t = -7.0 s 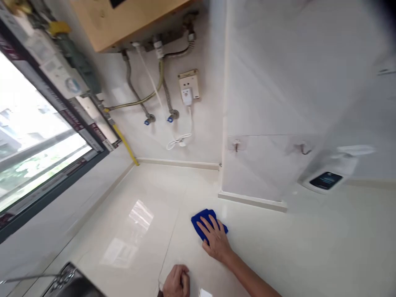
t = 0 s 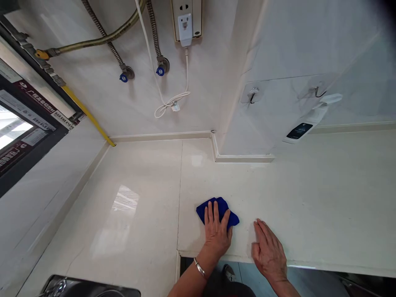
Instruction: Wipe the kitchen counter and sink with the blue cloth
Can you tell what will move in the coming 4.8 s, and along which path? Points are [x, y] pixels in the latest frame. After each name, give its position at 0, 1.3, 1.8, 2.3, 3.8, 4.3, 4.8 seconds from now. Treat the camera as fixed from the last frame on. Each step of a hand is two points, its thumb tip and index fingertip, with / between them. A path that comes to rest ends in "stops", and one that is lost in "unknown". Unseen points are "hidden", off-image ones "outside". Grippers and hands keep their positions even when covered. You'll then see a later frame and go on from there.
blue cloth: [217, 213] [153, 277] [194, 239] [271, 237] [213, 194] [206, 190] [196, 171]
left hand: [229, 228]/[228, 210] [166, 271]/[157, 257] [206, 241]/[199, 226] [289, 258]/[291, 237] [220, 204]/[225, 192] [212, 197]/[218, 188] [204, 176]/[204, 168]
right hand: [258, 242]/[256, 223] [289, 244]/[286, 226] [290, 243]/[290, 227] [296, 246]/[294, 229] [290, 242]/[286, 224] [288, 238]/[282, 220] [285, 237]/[281, 220]

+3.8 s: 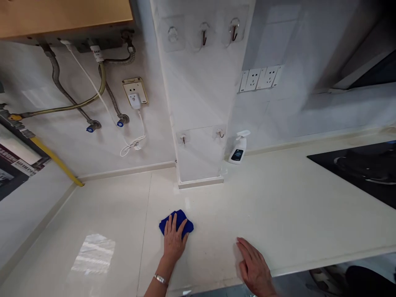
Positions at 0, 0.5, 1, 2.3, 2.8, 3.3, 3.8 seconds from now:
blue cloth: [176, 224] [170, 221] [163, 202] [167, 171] [167, 170] [170, 198] [201, 236]
left hand: [184, 233]/[186, 219] [177, 227]/[180, 216] [170, 207]/[170, 198] [174, 168]/[172, 167] [175, 170]/[175, 166] [180, 200]/[180, 192] [213, 251]/[217, 237]

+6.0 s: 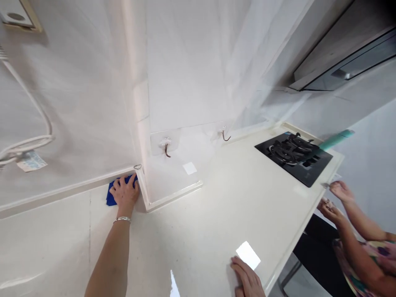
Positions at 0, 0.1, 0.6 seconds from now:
blue cloth: [121, 189] [122, 188] [125, 209]
left hand: [136, 181]/[135, 175] [136, 180]/[135, 174] [141, 202]/[138, 193]

